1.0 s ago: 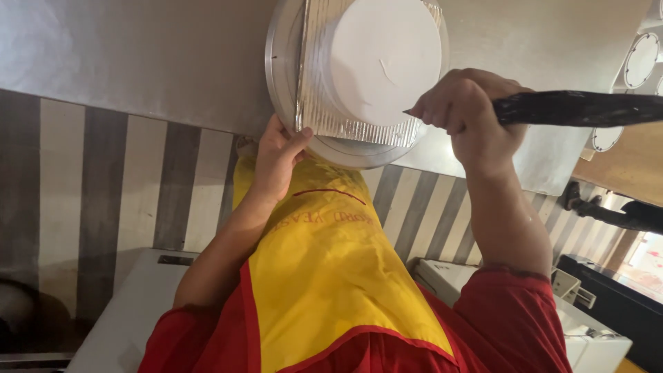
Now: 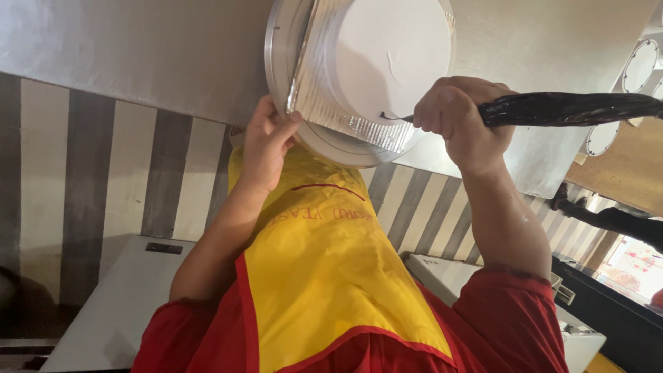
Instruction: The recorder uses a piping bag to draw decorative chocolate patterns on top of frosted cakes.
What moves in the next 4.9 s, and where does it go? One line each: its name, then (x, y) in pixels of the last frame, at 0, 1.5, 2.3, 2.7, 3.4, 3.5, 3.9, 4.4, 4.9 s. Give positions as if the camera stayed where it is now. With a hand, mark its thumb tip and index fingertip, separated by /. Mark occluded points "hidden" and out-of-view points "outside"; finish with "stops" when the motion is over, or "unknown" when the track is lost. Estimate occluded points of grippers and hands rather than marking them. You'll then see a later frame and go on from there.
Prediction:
dark chocolate piping bag: (528, 110) (533, 124) (533, 124) (535, 128) (535, 103) (534, 108) (583, 135) (561, 112) (566, 116)
white frosted cake on square foil board: (391, 57) (394, 73) (390, 77) (389, 75) (383, 72) (381, 71) stops
round metal cake turntable: (359, 68) (354, 79) (351, 80) (354, 78) (348, 76) stops
left hand: (297, 115)/(293, 95) (255, 105)/(262, 82) (254, 106)/(262, 85) (243, 102)/(249, 81) (236, 102)/(243, 80) (236, 102)/(244, 80) (261, 112)/(270, 108) (245, 106)/(263, 98) (217, 103)/(239, 73)
right hand: (453, 93)/(450, 133) (466, 104)/(452, 137) (469, 102)/(457, 135) (467, 102)/(453, 134) (476, 72)/(461, 113) (474, 77)/(460, 117) (545, 94)/(520, 137) (522, 70)/(497, 114) (525, 72)/(507, 117)

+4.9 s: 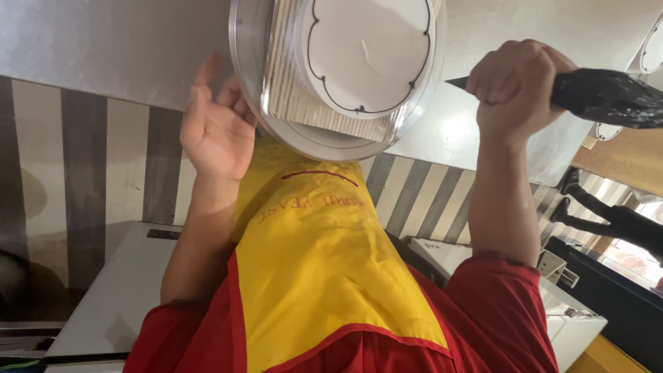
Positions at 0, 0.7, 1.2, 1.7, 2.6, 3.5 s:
dark chocolate piping bag: (578, 94) (576, 96) (565, 86) (569, 76) (582, 79) (567, 58)
left hand: (202, 91)/(226, 58) (216, 94)/(240, 67) (227, 99)/(249, 83) (237, 101)/(253, 89) (207, 93)/(232, 63) (230, 99)/(249, 90)
right hand: (534, 46)/(513, 97) (529, 47)/(507, 96) (515, 41)/(498, 88) (523, 29)/(503, 77) (536, 27)/(514, 73) (520, 8)/(495, 58)

